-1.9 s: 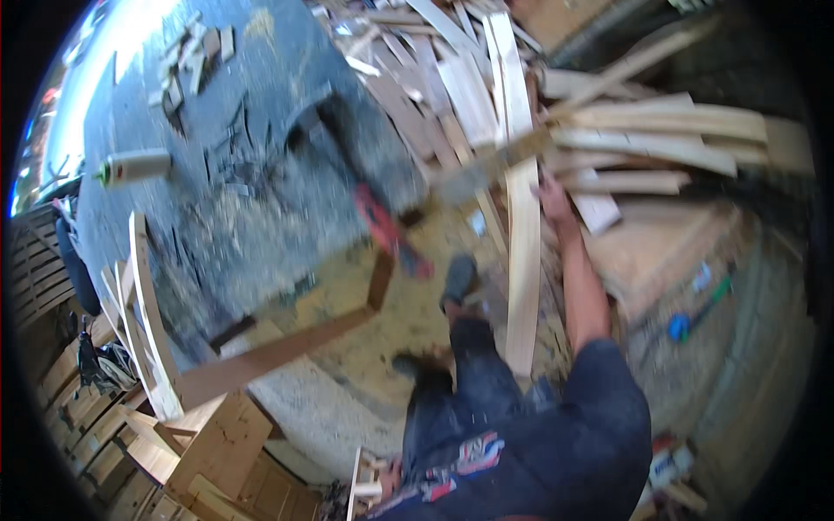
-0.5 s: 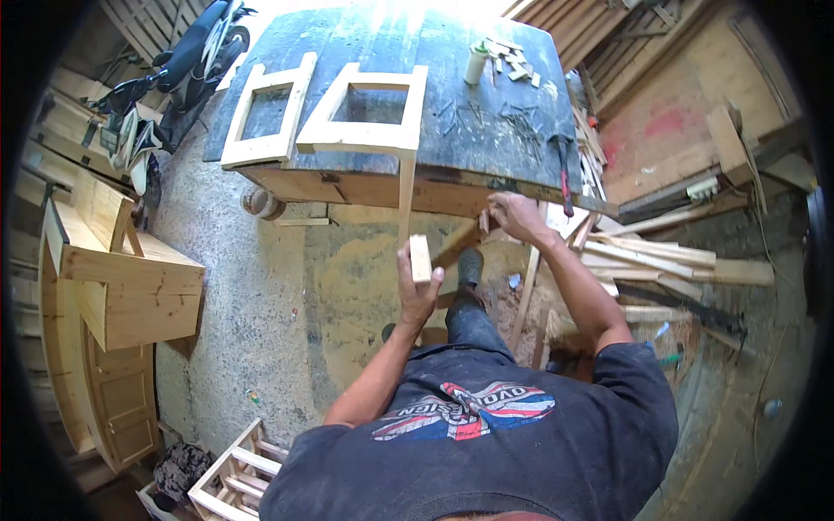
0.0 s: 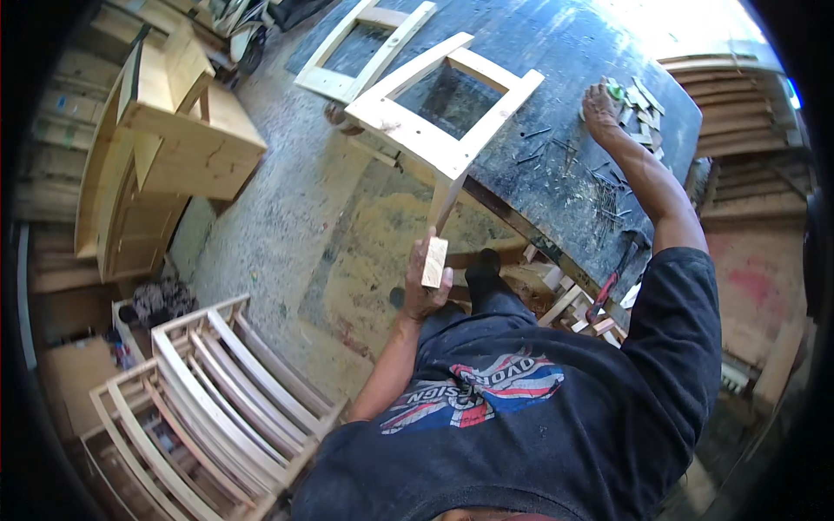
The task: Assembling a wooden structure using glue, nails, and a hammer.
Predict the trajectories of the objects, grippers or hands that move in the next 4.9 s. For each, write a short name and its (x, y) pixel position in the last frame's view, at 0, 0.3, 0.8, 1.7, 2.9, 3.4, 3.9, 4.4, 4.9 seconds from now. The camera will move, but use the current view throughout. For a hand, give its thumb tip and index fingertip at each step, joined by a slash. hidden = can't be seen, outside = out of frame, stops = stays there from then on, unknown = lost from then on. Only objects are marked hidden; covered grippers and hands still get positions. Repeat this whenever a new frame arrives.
curved wooden plank: (434, 264) (419, 253) (512, 196) (486, 219) (272, 236) (312, 170) (350, 167) (364, 174) (369, 170)
white glue bottle with green cap: (607, 94) (591, 95) (653, 98) (590, 76) (606, 101) stops
left hand: (454, 277)/(428, 234) (423, 304)/(392, 206) (523, 223)/(499, 158) (473, 251)/(469, 180) (173, 259)/(171, 202) (259, 155)/(281, 136) (326, 147)/(343, 133) (360, 150)/(367, 137) (370, 143)/(379, 135)
right hand: (589, 103)/(590, 92) (590, 111)/(596, 110) (686, 93)/(619, 52) (605, 58)/(570, 53) (582, 154)/(586, 153) (558, 161)/(564, 164) (557, 158)/(566, 164) (566, 163)/(568, 161) (553, 171)/(560, 181)

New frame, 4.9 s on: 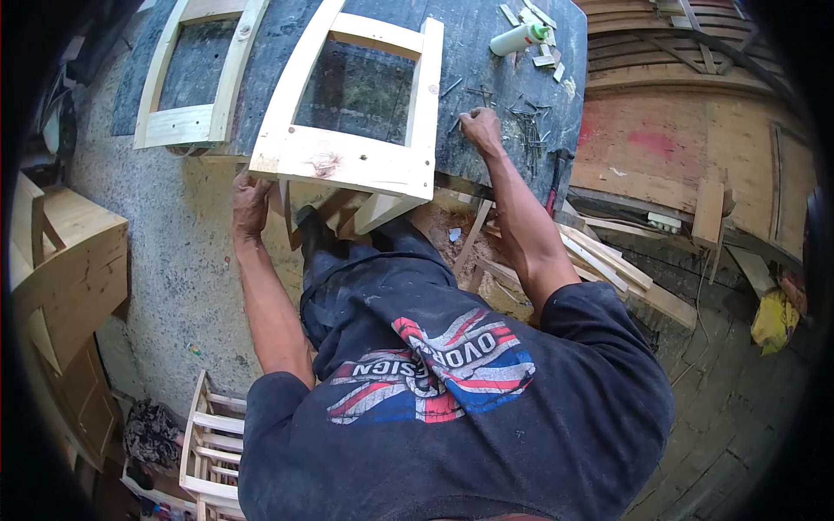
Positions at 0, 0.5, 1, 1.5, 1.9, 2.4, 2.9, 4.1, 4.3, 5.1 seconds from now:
curved wooden plank: (281, 206) (303, 209) (290, 213) (290, 211) (288, 209) (285, 207) (302, 205) (273, 203) (271, 202) (268, 212)
claw hammer with red and black handle: (555, 182) (555, 182) (555, 182) (555, 182) (555, 182) (555, 182) (555, 182) (580, 126) (510, 97) (333, 165)
dark metal nail: (461, 117) (395, 70) (262, 146) (266, 148) (267, 145) (267, 145) (267, 145) (267, 145) (267, 145) hidden
left hand: (268, 175)/(270, 157) (285, 176)/(278, 136) (287, 177)/(277, 136) (289, 174)/(281, 134) (291, 178)/(281, 134) (296, 182)/(283, 135) (280, 181)/(274, 143) (296, 182)/(287, 135) stops
right hand: (462, 113)/(470, 120) (421, 66)/(424, 61) (298, 119)/(291, 115) (281, 131)/(283, 122) (307, 91)/(296, 82) (294, 100)/(285, 90) (298, 124)/(264, 104) (558, 152)/(572, 132) (499, 142)/(509, 104) (370, 201)/(356, 147)

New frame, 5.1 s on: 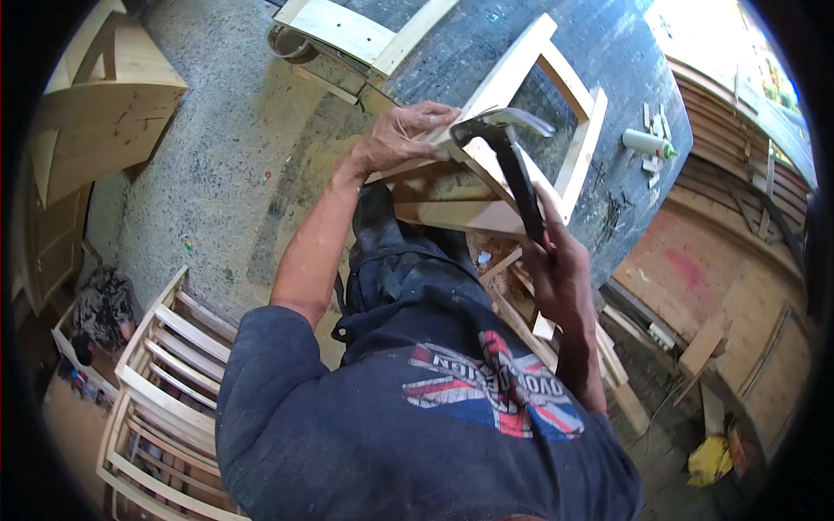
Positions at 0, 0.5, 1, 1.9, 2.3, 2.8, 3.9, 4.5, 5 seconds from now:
curved wooden plank: (397, 169) (400, 170) (401, 172) (375, 165) (380, 164) (382, 168) (376, 172) (406, 162) (408, 166)
claw hammer with red and black handle: (517, 180) (619, 201) (716, 289) (712, 252) (591, 184) (734, 243) (573, 183) (491, 253) (507, 249)
left hand: (439, 160)/(457, 117) (442, 156)/(460, 117) (445, 158)/(462, 119) (469, 163)/(474, 107) (468, 159)/(470, 104) (467, 159)/(466, 106) (466, 156)/(470, 108) (462, 141)/(477, 105) (476, 149)/(488, 101)
right hand: (549, 236)/(562, 188) (592, 249)/(612, 206) (637, 262)/(621, 251) (670, 273)/(690, 258) (592, 225)/(604, 195) (686, 250)/(671, 238) (558, 232)/(565, 203) (500, 199)/(496, 211) (519, 191)/(516, 214)

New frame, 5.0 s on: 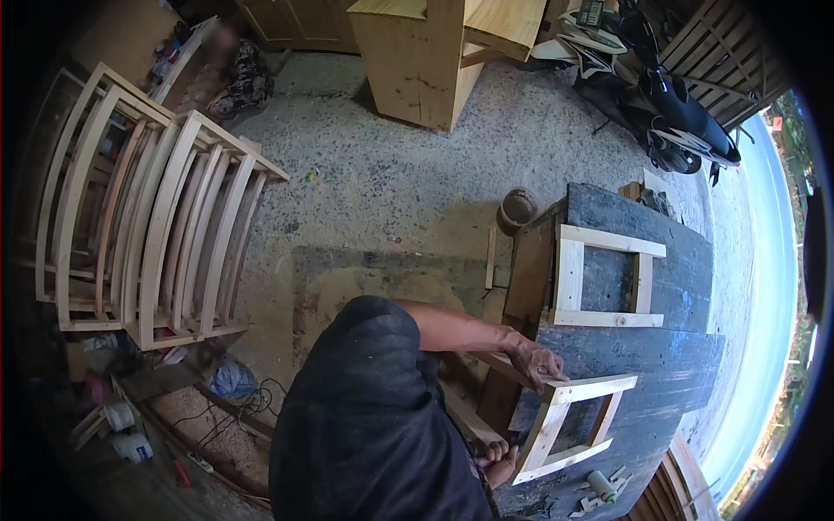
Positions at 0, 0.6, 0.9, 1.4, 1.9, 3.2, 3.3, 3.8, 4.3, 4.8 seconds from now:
curved wooden plank: (498, 365) (503, 364) (470, 351) (475, 349) (430, 322) (427, 299) stops
claw hammer with red and black handle: (480, 458) (477, 452) (472, 510) (508, 486) (537, 450) (526, 469) stops
wooden frame with attached leg: (573, 425) (575, 425) (573, 425) (568, 407) (537, 373) (535, 366) stops
left hand: (535, 397)/(566, 383) (541, 396)/(566, 376) (540, 399)/(533, 378) (547, 415)/(547, 405) (507, 376)/(512, 366) (340, 364)/(333, 352) (302, 302)/(281, 286) (309, 425)/(312, 410) (285, 438)/(300, 395) (277, 434)/(294, 398)
right hand: (522, 439)/(507, 448) (485, 470)/(494, 468) (485, 493)/(491, 494) (499, 490)/(508, 489) (530, 459)/(543, 457) (380, 473)/(381, 466) (379, 478)/(379, 471) (379, 478)/(383, 473) (401, 455)/(402, 460) (389, 465)/(394, 469)

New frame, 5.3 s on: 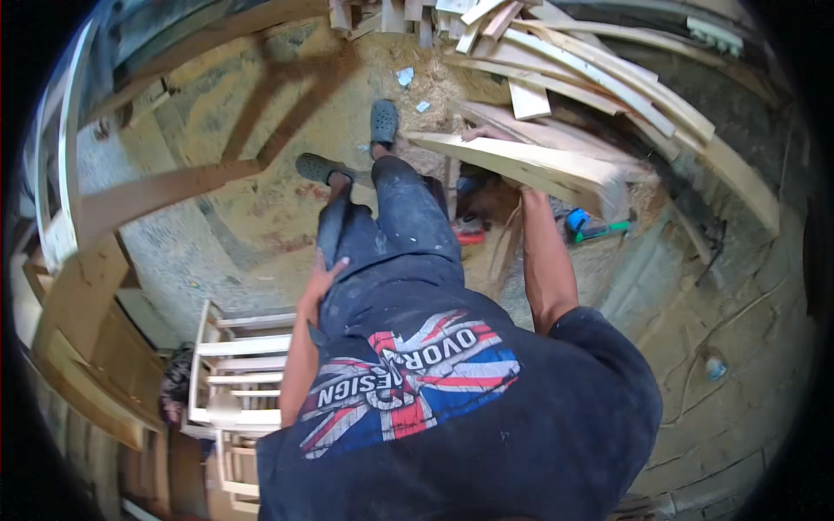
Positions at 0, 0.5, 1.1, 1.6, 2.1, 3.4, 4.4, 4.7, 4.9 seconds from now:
curved wooden plank: (528, 163) (492, 90) (235, 218) (242, 225) (223, 262) (106, 174) (116, 225) (127, 202) (109, 204)
left hand: (348, 260)/(318, 247) (309, 243)/(297, 227) (281, 212)/(242, 197) (268, 220)/(238, 228) (229, 270)/(220, 279) (91, 160)/(83, 186) (113, 224)/(106, 233) (130, 194)/(119, 208) (109, 189)/(97, 214)
right hand: (476, 150)/(469, 140) (441, 91)/(423, 77) (248, 75)/(228, 75) unknown

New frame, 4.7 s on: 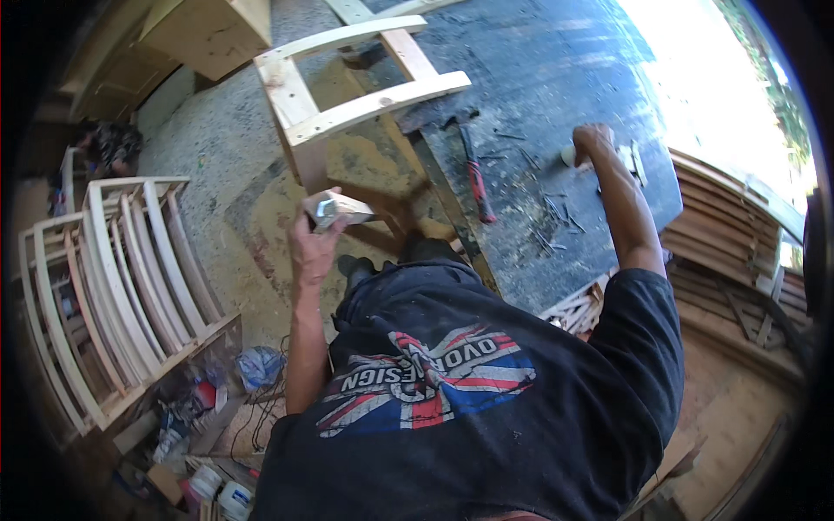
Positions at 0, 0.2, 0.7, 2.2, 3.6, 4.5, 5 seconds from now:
curved wooden plank: (289, 153) (289, 153) hidden (201, 212) (175, 235) (199, 210) (193, 201)
curved wooden plank: (339, 210) (341, 201) (394, 191) (275, 164) (277, 171) (269, 169) (284, 223)
wooden frame with attached leg: (352, 78) (352, 78) (350, 78) (222, 192) (189, 205) (240, 191) (215, 203)
left hand: (346, 215)/(332, 197) (353, 203)/(331, 182) (313, 123)/(287, 115) (168, 253)/(185, 238) (195, 172)/(172, 133) (244, 150)/(268, 130) (235, 149)/(246, 139)
right hand: (578, 168)/(584, 150) (552, 149)/(554, 123) (387, 204)/(392, 177) (273, 152)/(286, 127) (278, 159)/(291, 153) (272, 160)/(281, 145) (270, 172)/(272, 149)

